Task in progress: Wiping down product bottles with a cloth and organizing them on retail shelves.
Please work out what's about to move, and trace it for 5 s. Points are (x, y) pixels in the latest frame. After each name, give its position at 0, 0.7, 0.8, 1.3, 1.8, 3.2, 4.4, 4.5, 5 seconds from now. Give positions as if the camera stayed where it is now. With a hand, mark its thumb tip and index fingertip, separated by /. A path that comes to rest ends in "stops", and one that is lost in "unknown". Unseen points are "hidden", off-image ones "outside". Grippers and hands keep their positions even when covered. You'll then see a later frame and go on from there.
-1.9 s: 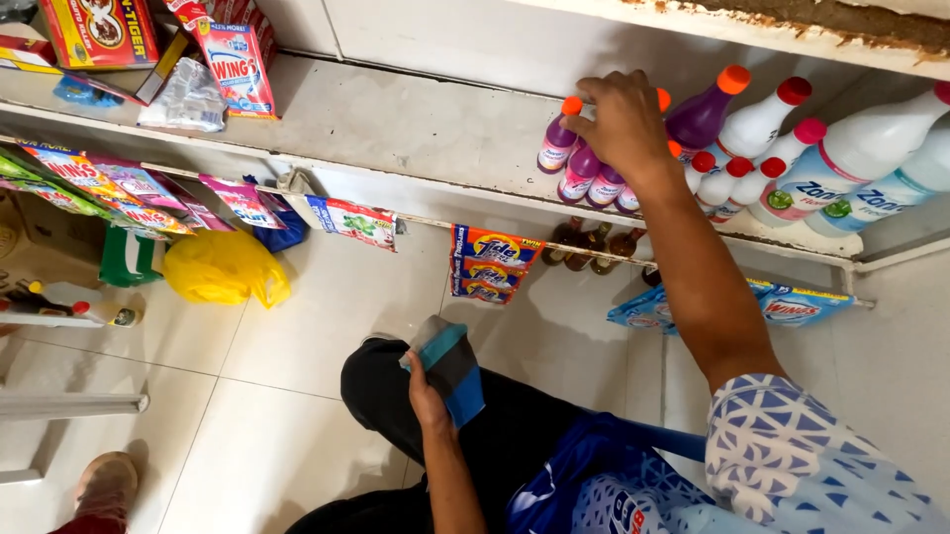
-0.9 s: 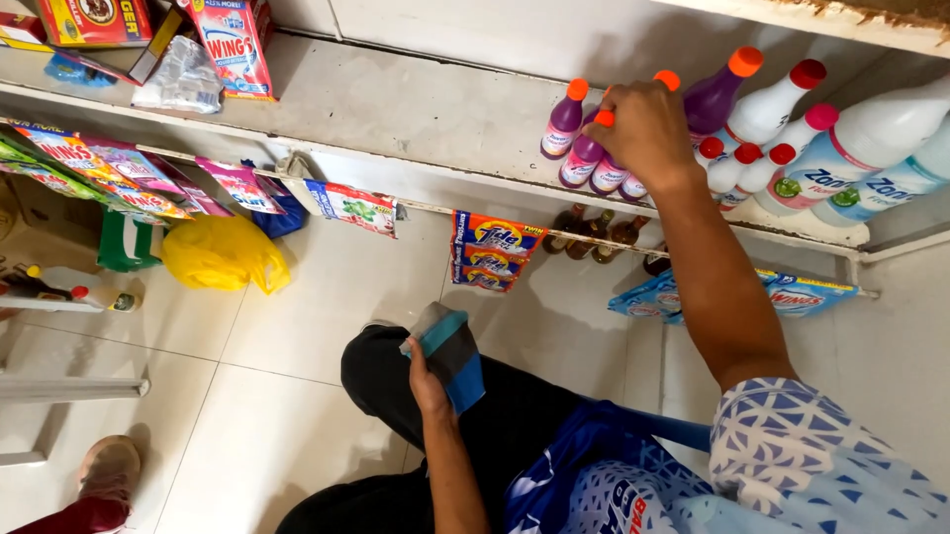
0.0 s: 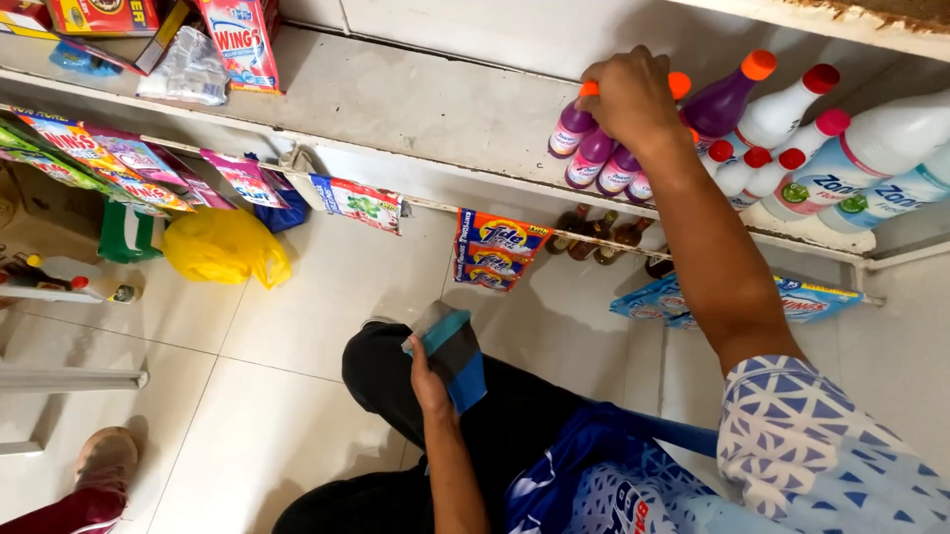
blue and gray striped cloth: (451, 356) (449, 354) (449, 354) (450, 356) (397, 404) outside outside outside outside
left hand: (409, 340)/(438, 328) (408, 339)/(437, 326) (408, 340)/(436, 326) (408, 342)/(436, 329) (341, 414)/(362, 377) outside outside outside outside
right hand: (585, 102)/(589, 85) (603, 135)/(604, 117) (604, 135)/(607, 117) (589, 133)/(606, 85) (366, 367)/(344, 327) outside outside outside outside

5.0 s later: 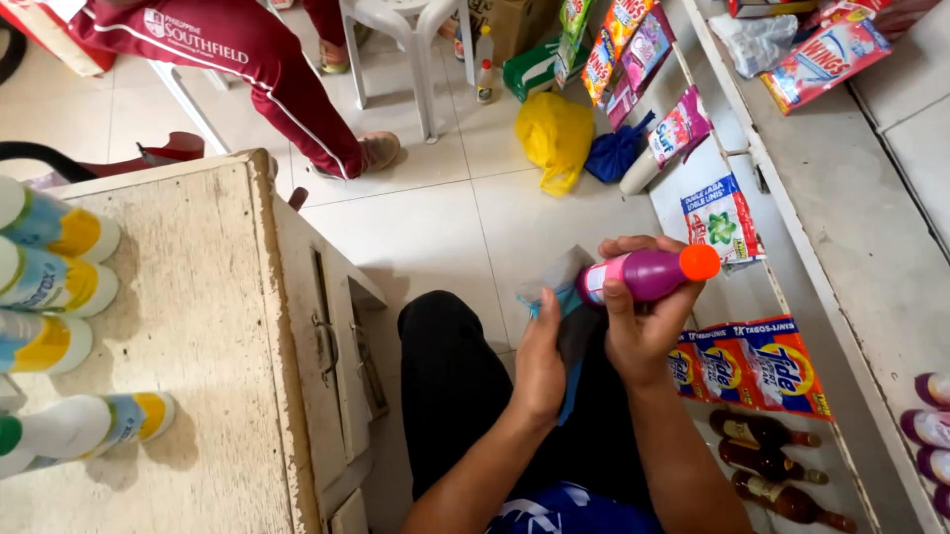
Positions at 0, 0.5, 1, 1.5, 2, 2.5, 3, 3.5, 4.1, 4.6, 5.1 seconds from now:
blue and gray striped cloth: (570, 319) (605, 242) (540, 266) (526, 247) (548, 251) (542, 250) (532, 242) (537, 252) (548, 260) stops
small purple bottle with orange cap: (641, 276) (655, 251) (581, 247) (562, 258) (591, 256) (585, 258) (560, 268) (563, 269) (589, 254) (604, 246) (596, 238)
left hand: (548, 284)/(580, 289) (620, 189)/(622, 229) (529, 232)/(584, 232) (521, 225)/(572, 239) (544, 234)/(595, 240) (538, 254)/(580, 251) (532, 236)/(579, 245) (536, 239)/(581, 235) (550, 248)/(577, 281) (561, 260)/(581, 296) (557, 256)/(588, 279)
right hand: (608, 279)/(660, 242) (603, 269)/(666, 216) (562, 274)/(603, 234) (532, 285)/(577, 242) (581, 273)/(611, 243) (568, 275)/(602, 241) (517, 305)/(569, 245) (534, 293)/(567, 258) (571, 282)/(595, 250) (577, 281)/(615, 246) (579, 274)/(612, 236)

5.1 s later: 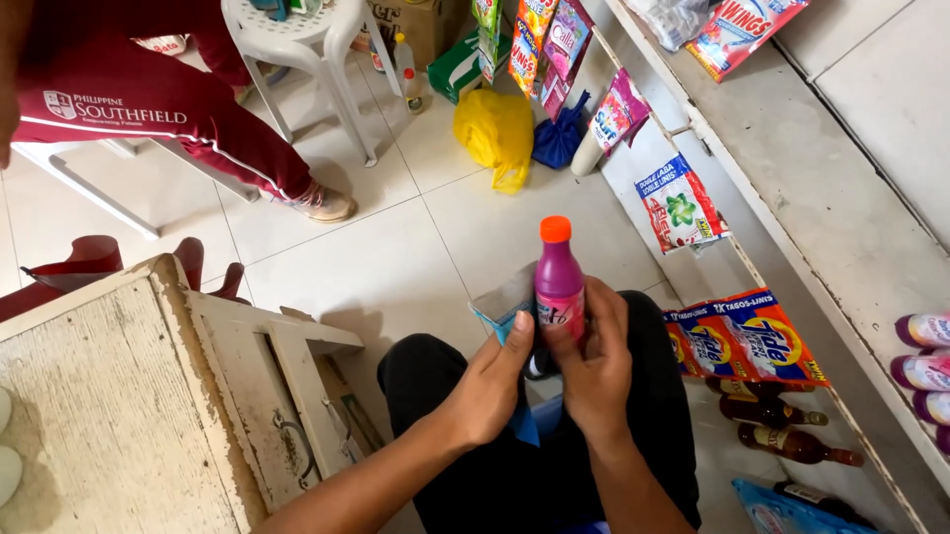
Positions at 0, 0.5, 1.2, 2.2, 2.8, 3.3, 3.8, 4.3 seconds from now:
small purple bottle with orange cap: (558, 282) (536, 308) (558, 296) (539, 318) (546, 295) (542, 300) (563, 294) (537, 305)
left hand: (520, 319)/(559, 327) (501, 305)/(556, 318) (509, 317)/(559, 311) (509, 317)/(554, 311) (505, 317)/(550, 297) (497, 316)/(544, 290) (517, 325)/(565, 314) (504, 307)/(543, 295)
right hand: (548, 325)/(574, 276) (525, 362)/(556, 301) (532, 340)/(559, 290) (507, 355)/(544, 300) (527, 339)/(558, 289) (526, 344)/(556, 292) (539, 341)/(569, 293) (536, 351)/(555, 295)

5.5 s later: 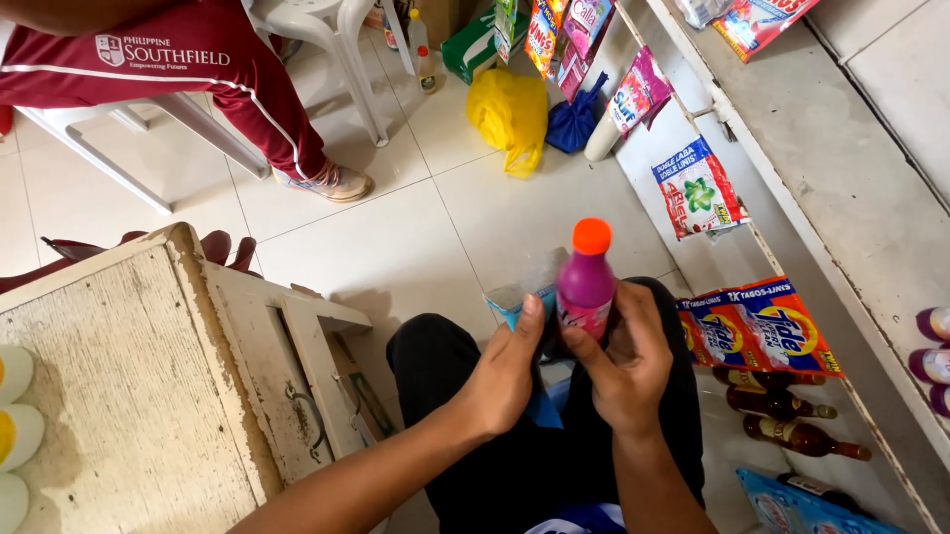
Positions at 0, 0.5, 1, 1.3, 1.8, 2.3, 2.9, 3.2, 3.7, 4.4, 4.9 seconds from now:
blue and gray striped cloth: (537, 329) (534, 329) (525, 331) (522, 312) (532, 305) (536, 331) (536, 322) (534, 327) (533, 330) (539, 340) (541, 344)
small purple bottle with orange cap: (585, 286) (577, 291) (569, 301) (579, 294) (604, 277) (578, 280) (589, 284) (616, 294) (624, 296) (630, 296) (632, 300)
left hand: (534, 292)/(591, 324) (535, 296)/(587, 323) (531, 294)/(582, 315) (514, 280)/(581, 281) (534, 299)/(591, 299) (539, 277)/(594, 320) (544, 287)/(580, 336) (519, 261)/(554, 298) (506, 262)/(548, 296) (520, 267)/(558, 306) (527, 271)/(559, 310)
right hand: (552, 328)/(593, 276) (546, 335)/(585, 287) (546, 348)/(590, 287) (551, 337)/(600, 279) (567, 323)/(625, 275) (537, 335)/(591, 278) (544, 333)/(597, 273) (556, 319)/(627, 272) (563, 320)/(635, 280) (565, 320)/(632, 286) (564, 314)/(639, 281)

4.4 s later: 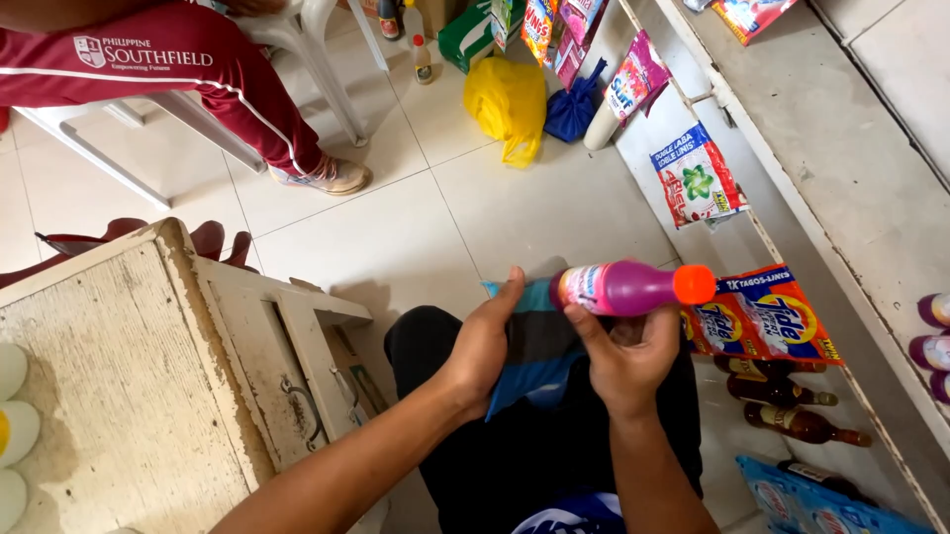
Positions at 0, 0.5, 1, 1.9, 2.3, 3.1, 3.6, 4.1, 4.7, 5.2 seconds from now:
blue and gray striped cloth: (534, 334) (536, 337) (530, 329) (517, 322) (526, 323) (540, 338) (529, 318) (510, 289) (513, 293) (529, 304)
small purple bottle with orange cap: (626, 288) (629, 291) (622, 292) (596, 310) (624, 292) (620, 290) (576, 265) (558, 270) (565, 273) (584, 261)
left hand: (514, 259)/(554, 299) (522, 264)/(555, 302) (510, 257)/(544, 293) (504, 246)/(537, 286) (512, 255)/(543, 298) (505, 264)/(540, 304) (525, 272)/(552, 317) (493, 235)/(539, 262) (496, 238)/(544, 273) (515, 270)/(545, 322)
right hand: (562, 313)/(629, 278) (560, 307)/(636, 272) (553, 306)/(623, 269) (528, 330)/(593, 281) (558, 313)/(629, 277) (558, 309)/(620, 277) (552, 313)/(598, 264) (565, 302)/(580, 260) (541, 315)/(593, 264) (587, 302)/(612, 265)

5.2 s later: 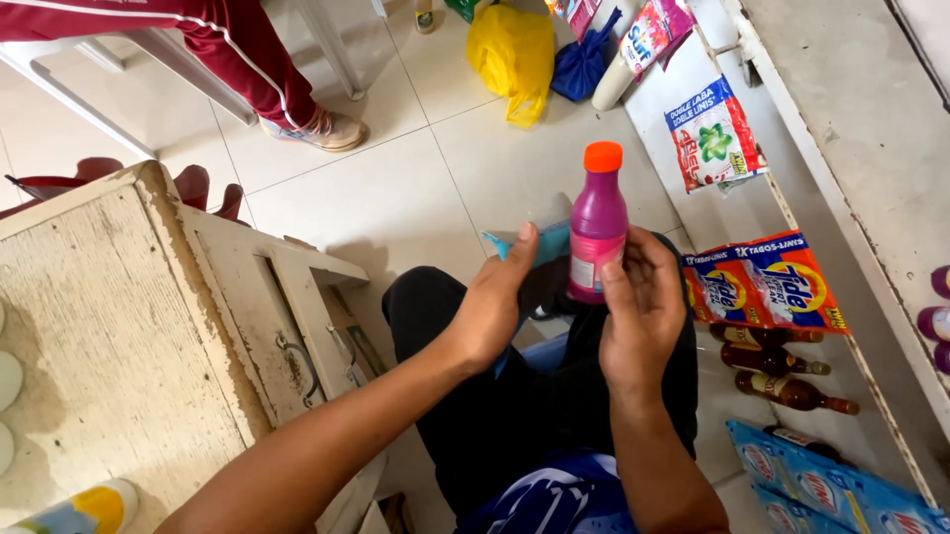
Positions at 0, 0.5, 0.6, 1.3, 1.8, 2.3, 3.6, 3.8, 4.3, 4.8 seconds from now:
blue and gray striped cloth: (539, 267) (539, 265) (546, 276) (516, 256) (523, 254) (528, 256) (529, 257) (526, 257) (524, 259) (534, 260)
small purple bottle with orange cap: (598, 224) (603, 232) (609, 222) (550, 245) (567, 240) (575, 239) (580, 234) (577, 237) (578, 238) (590, 231)
left hand: (526, 230)/(555, 287) (568, 217)/(583, 277) (543, 242)/(554, 306) (525, 186)/(567, 229) (510, 205)/(567, 222) (536, 213)/(564, 241) (550, 240)/(562, 241) (548, 232)/(559, 242) (538, 222)/(558, 240) (555, 212)/(567, 251)
right hand: (600, 268)/(628, 229) (570, 274)/(630, 228) (595, 268)/(640, 230) (542, 286)/(592, 235) (559, 278)/(599, 236) (568, 278)/(604, 239) (571, 280)/(607, 237) (539, 285)/(604, 233) (539, 284)/(603, 231) (573, 275)/(617, 234)

